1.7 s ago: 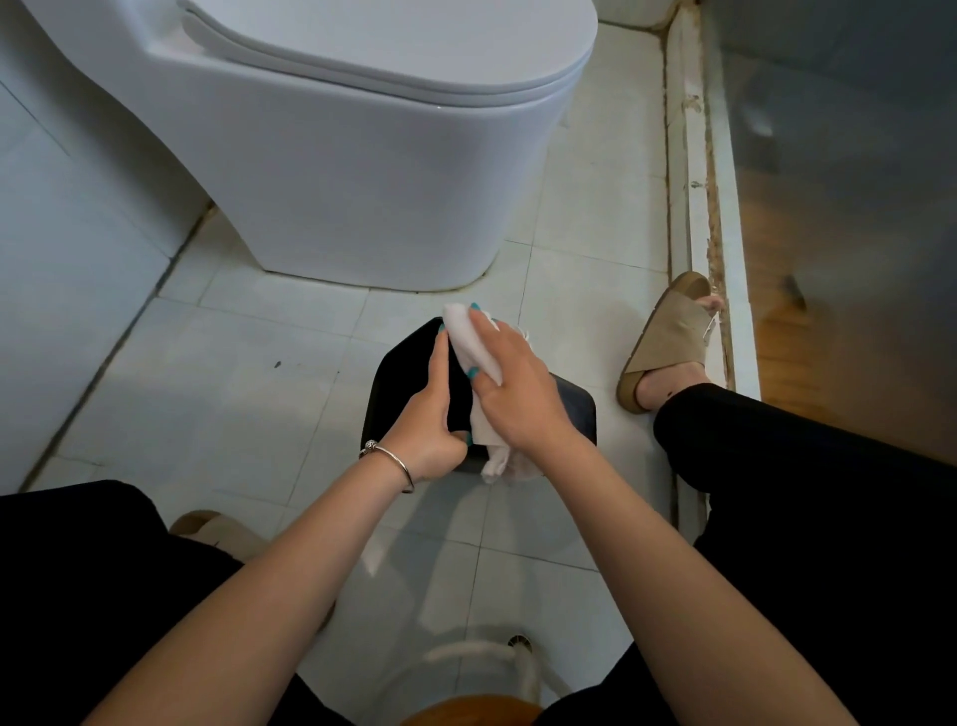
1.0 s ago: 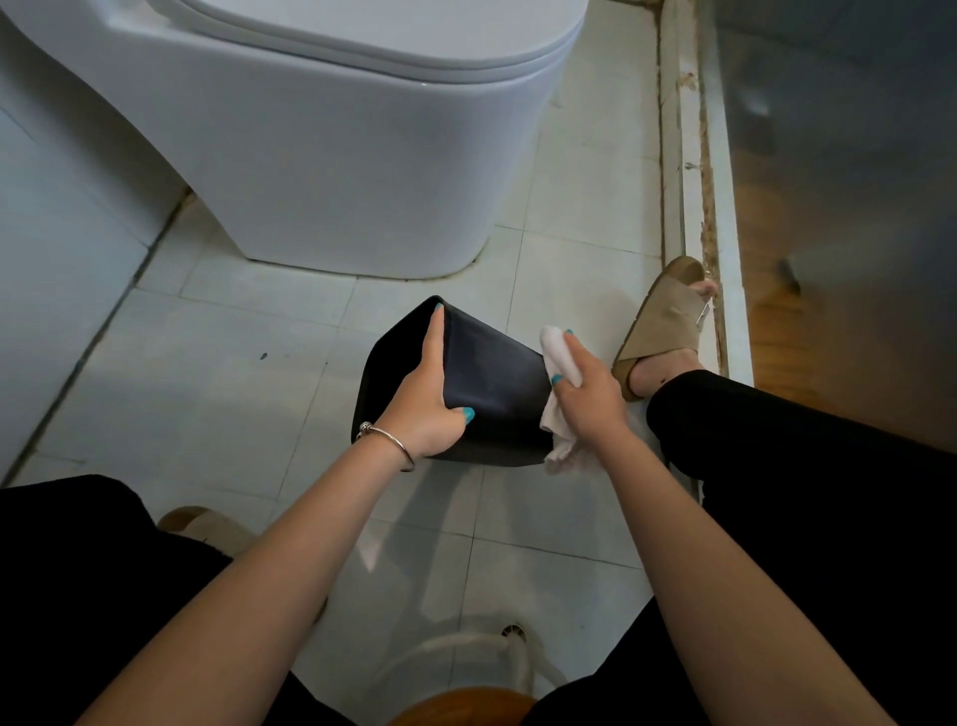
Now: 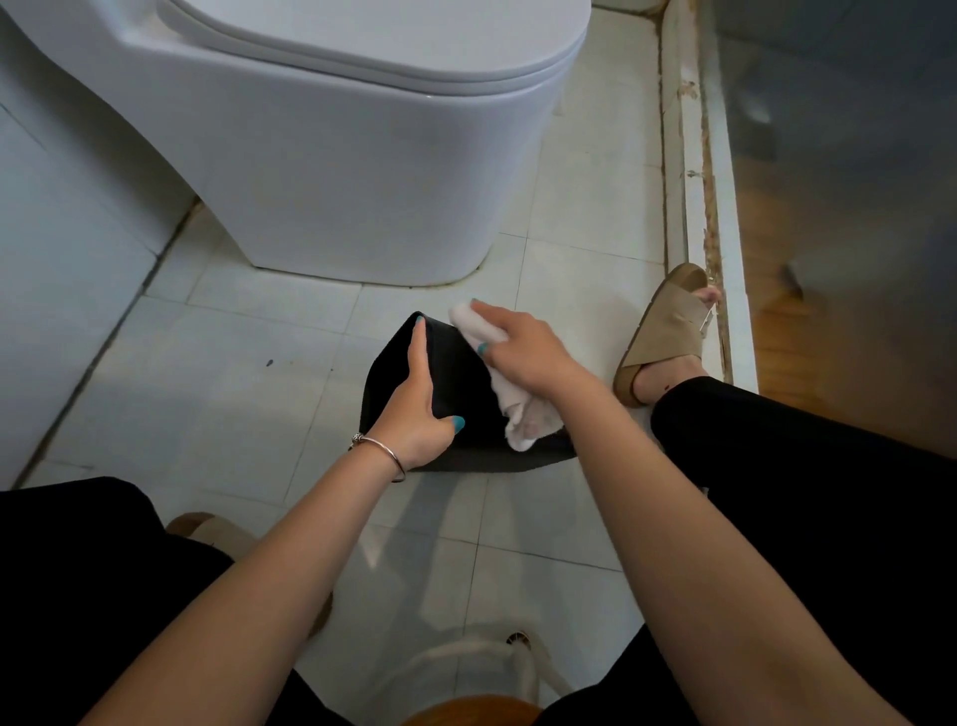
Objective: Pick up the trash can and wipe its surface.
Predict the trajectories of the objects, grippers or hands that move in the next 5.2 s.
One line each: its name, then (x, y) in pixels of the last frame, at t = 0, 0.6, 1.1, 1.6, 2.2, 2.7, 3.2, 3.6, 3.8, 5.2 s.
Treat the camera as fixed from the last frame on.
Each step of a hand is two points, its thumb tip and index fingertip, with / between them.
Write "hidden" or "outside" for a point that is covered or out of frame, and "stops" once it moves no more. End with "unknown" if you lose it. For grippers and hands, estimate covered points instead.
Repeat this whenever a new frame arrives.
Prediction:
black trash can: (470, 395) (474, 404) (490, 399) (481, 403) (487, 405) (483, 403) (486, 401) (482, 403) (475, 401) (489, 398)
white wiping cloth: (508, 377) (500, 385) (577, 401) (526, 404) (478, 404) (528, 407) (578, 412) (563, 414) (512, 406) (586, 418)
left hand: (456, 419)/(419, 318) (458, 427)/(414, 333) (461, 423)/(423, 325) (460, 426)/(413, 331) (468, 431)/(423, 335) (461, 428)/(417, 332) (461, 427)/(422, 331) (454, 425)/(411, 330) (452, 426)/(406, 334) (457, 422)/(419, 327)
right hand: (492, 347)/(474, 298) (496, 366)/(481, 311) (580, 389)/(576, 339) (514, 394)/(522, 343) (466, 426)/(448, 377) (530, 433)/(505, 379) (574, 418)/(565, 370) (553, 415)/(548, 368) (505, 415)/(492, 365) (582, 415)/(580, 373)

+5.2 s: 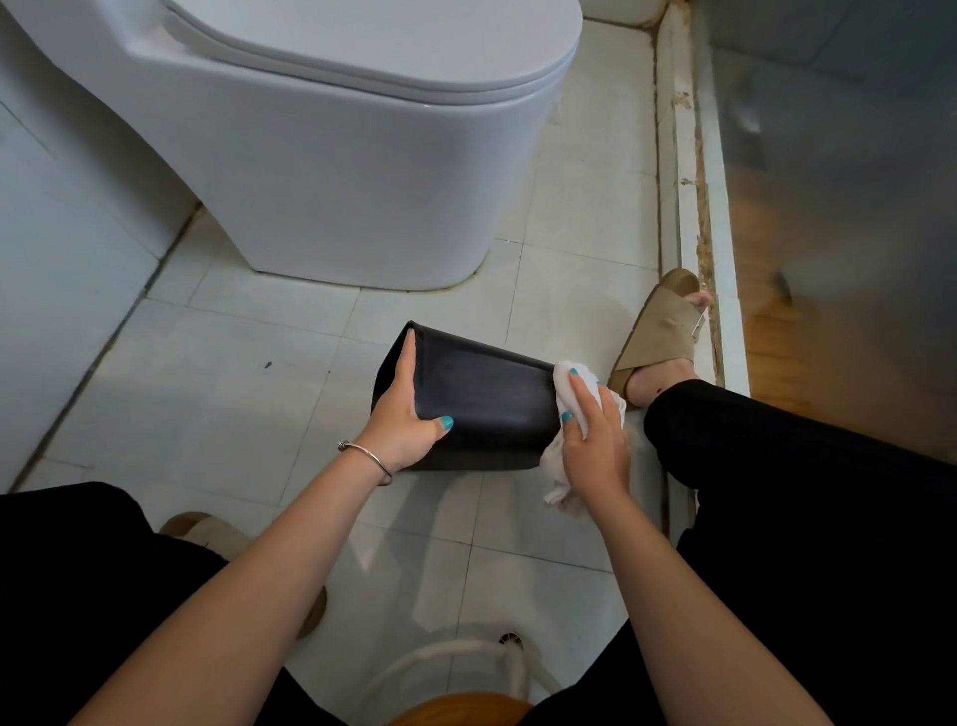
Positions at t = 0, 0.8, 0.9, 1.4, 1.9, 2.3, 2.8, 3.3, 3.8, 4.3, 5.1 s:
black trash can: (481, 398) (461, 395) (463, 393) (461, 394) (454, 397) (456, 398) (424, 373) (429, 377) (421, 404) (451, 398) (457, 390)
white wiping cloth: (577, 419) (554, 439) (556, 439) (552, 412) (544, 385) (546, 395) (516, 416) (520, 419) (514, 427) (533, 431) (507, 390)
left hand: (450, 421)/(414, 328) (442, 292)/(425, 314) (438, 291)/(427, 320) (436, 321)/(393, 321) (423, 347)/(385, 314) (444, 357)/(416, 313) (479, 379)/(474, 310) (450, 384)/(421, 291) (413, 343)/(407, 337) (405, 386)/(396, 366) (400, 368)/(393, 368)
right hand: (574, 416)/(572, 374) (557, 421)/(566, 379) (559, 420)/(571, 379) (554, 389)/(578, 350) (549, 364)/(574, 332) (553, 361)/(572, 341) (527, 381)/(544, 360) (541, 382)/(549, 357) (536, 394)/(542, 372) (555, 401)/(561, 380) (504, 380)/(508, 349)

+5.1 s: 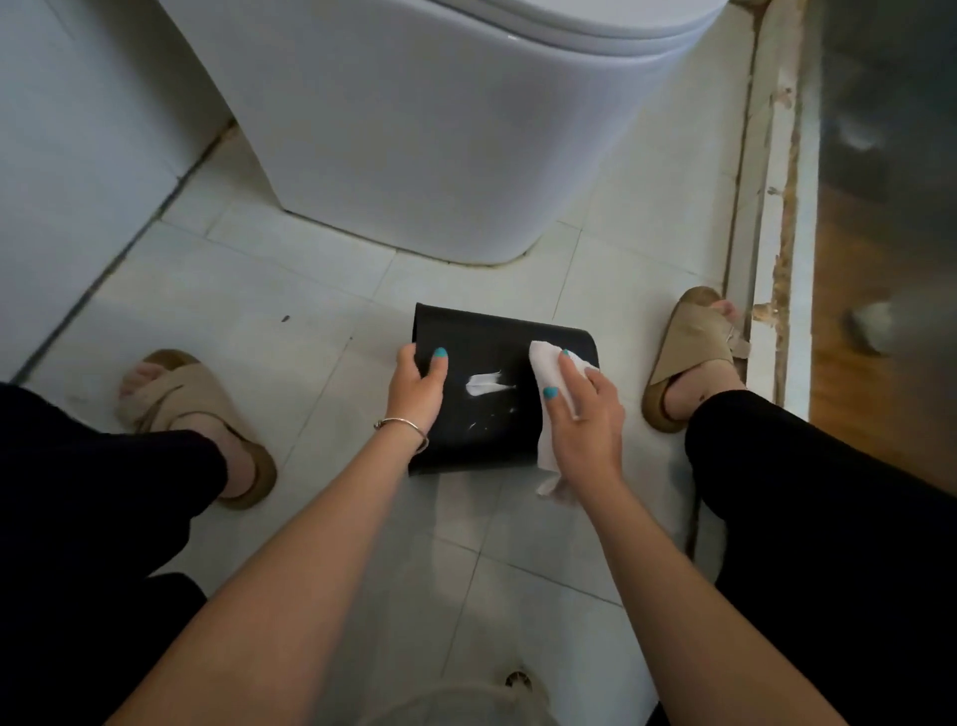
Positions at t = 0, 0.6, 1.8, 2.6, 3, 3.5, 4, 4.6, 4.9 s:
white wiping cloth: (556, 401) (542, 379) (515, 384) (486, 390) (507, 385) (552, 394) (483, 396) (570, 389) (529, 394)
left hand: (439, 354)/(429, 351) (445, 337)/(424, 328) (443, 339)/(427, 336) (439, 341)/(428, 341) (446, 339)/(432, 336) (444, 340)/(432, 333) (444, 340)/(438, 338) (445, 338)/(424, 331) (444, 338)/(427, 335)
right hand: (556, 390)/(565, 354) (528, 364)/(551, 331) (513, 388)/(513, 347) (475, 391)/(486, 354) (507, 395)/(504, 357) (548, 380)/(559, 346) (478, 408)/(474, 363) (568, 388)/(571, 351) (526, 395)/(531, 354)

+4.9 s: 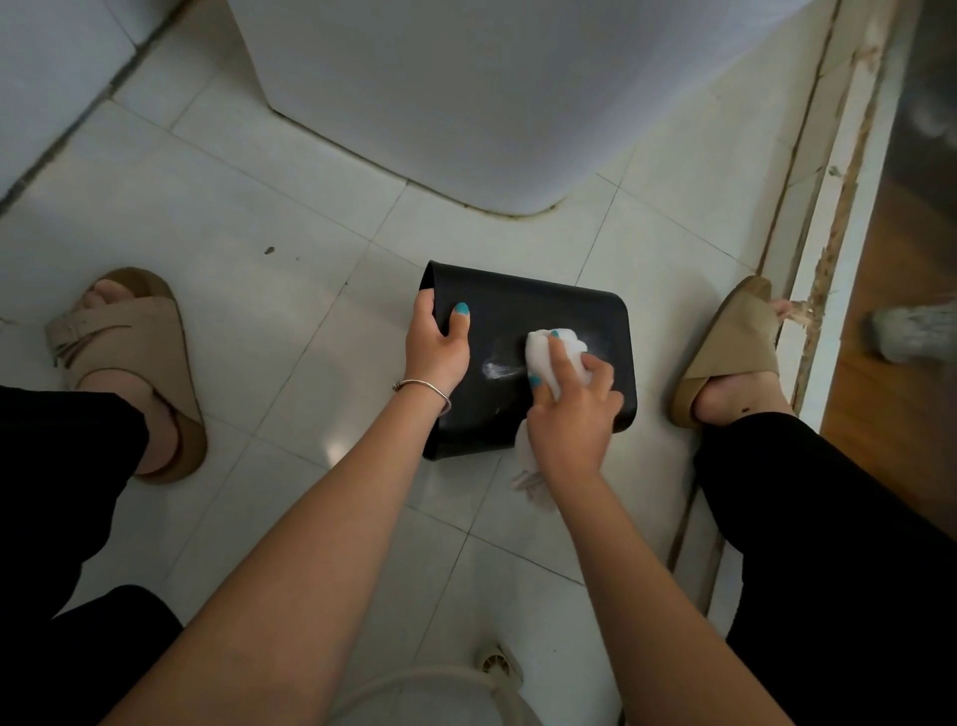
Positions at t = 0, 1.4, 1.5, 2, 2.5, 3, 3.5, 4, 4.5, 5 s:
white wiping cloth: (550, 382) (577, 364) (581, 362) (589, 320) (606, 312) (591, 356) (513, 349) (514, 343) (618, 347) (541, 342)
left hand: (460, 305)/(439, 296) (462, 302)/(431, 283) (463, 303)/(429, 284) (469, 299)/(432, 283) (467, 300)/(422, 280) (460, 309)/(429, 284) (449, 311)/(448, 293) (461, 315)/(456, 291) (463, 312)/(442, 287) (460, 313)/(440, 285)
right hand: (547, 383)/(559, 336) (573, 322)/(606, 300) (565, 335)/(608, 305) (577, 322)/(598, 277) (596, 311)/(619, 262) (571, 360)/(599, 313) (487, 362)/(509, 306) (497, 373)/(490, 313) (603, 362)/(607, 310) (517, 355)/(521, 300)

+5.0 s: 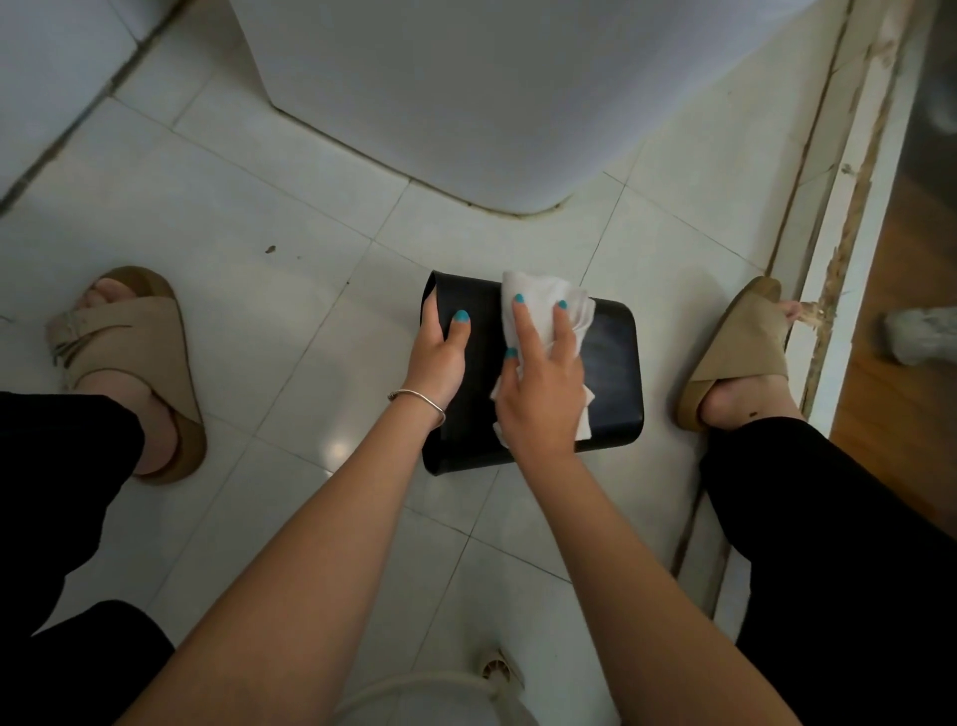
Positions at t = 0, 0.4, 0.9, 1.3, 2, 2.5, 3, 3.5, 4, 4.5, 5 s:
white wiping cloth: (544, 344) (496, 338) (596, 337) (615, 340) (558, 340) (481, 333) (482, 330) (589, 331) (590, 339) (537, 346) (528, 350)
left hand: (462, 314)/(442, 285) (466, 312)/(457, 288) (462, 312)/(452, 292) (488, 358)/(439, 308) (495, 455)/(438, 349) (508, 447)/(457, 353) (507, 443)/(447, 352) (497, 446)/(435, 347) (501, 444)/(438, 344) (490, 446)/(439, 346) (492, 446)/(437, 345)
right hand: (519, 357)/(523, 301) (470, 362)/(468, 297) (585, 349)/(591, 295) (599, 351)/(608, 297) (530, 356)/(546, 293) (460, 362)/(457, 305) (469, 348)/(454, 295) (583, 328)/(575, 276) (572, 341)/(575, 288) (511, 346)/(543, 291) (559, 312)/(552, 288)

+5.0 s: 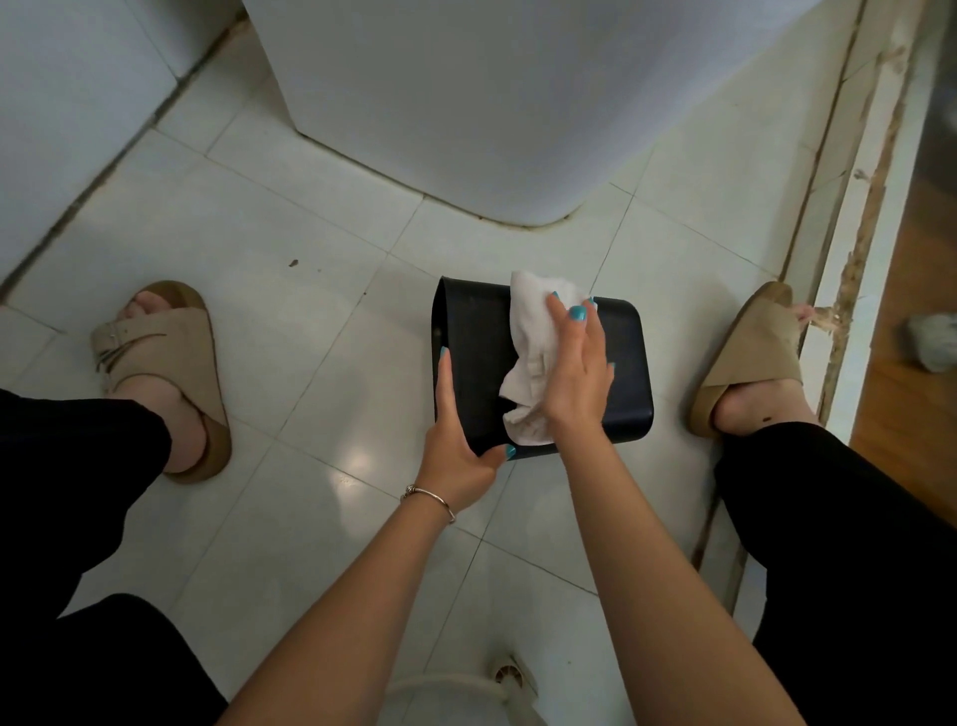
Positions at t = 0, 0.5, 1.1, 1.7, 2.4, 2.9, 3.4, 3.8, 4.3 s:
white wiping cloth: (535, 353) (543, 350) (610, 351) (594, 356) (508, 354) (514, 347) (600, 354) (591, 364) (548, 363)
right hand: (564, 316)/(557, 294) (526, 353)/(532, 301) (598, 358)/(594, 307) (577, 359)/(581, 303) (487, 372)/(473, 317) (505, 365)/(484, 311) (582, 347)/(585, 295) (575, 364)/(575, 309) (528, 377)/(525, 321)

